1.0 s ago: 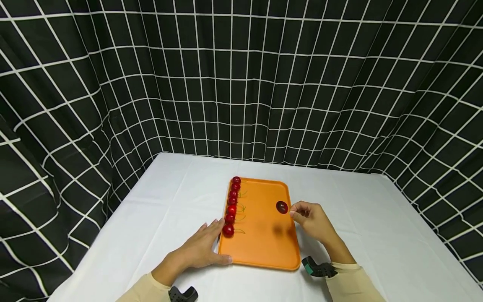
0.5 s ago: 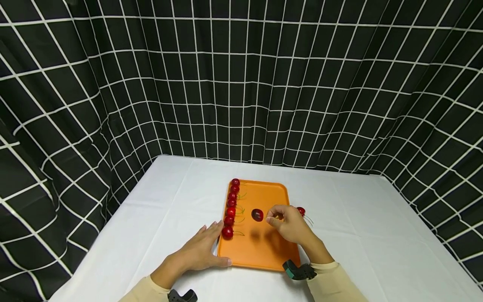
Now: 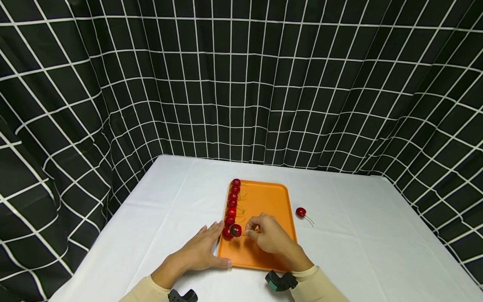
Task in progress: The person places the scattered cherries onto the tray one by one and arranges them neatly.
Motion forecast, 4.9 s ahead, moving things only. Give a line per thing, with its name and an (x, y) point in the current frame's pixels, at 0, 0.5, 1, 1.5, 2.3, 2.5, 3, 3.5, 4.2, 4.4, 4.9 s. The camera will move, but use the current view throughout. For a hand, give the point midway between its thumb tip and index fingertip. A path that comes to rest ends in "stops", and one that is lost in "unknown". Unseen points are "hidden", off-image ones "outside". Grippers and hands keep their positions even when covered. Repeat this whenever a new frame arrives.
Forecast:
dark red cherry: (235, 230) (228, 241) stops
right hand: (251, 234) (244, 243) (242, 245) (240, 244) (266, 212) (284, 204) (317, 203) (316, 209) (314, 218) (315, 218) (315, 214)

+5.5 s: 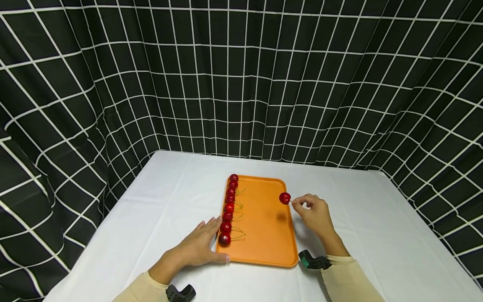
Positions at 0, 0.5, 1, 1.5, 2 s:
bright red cherry: (285, 198) (262, 206) (232, 235) (225, 247) (225, 250)
right hand: (298, 203) (276, 211) (248, 237) (241, 248) (239, 252)

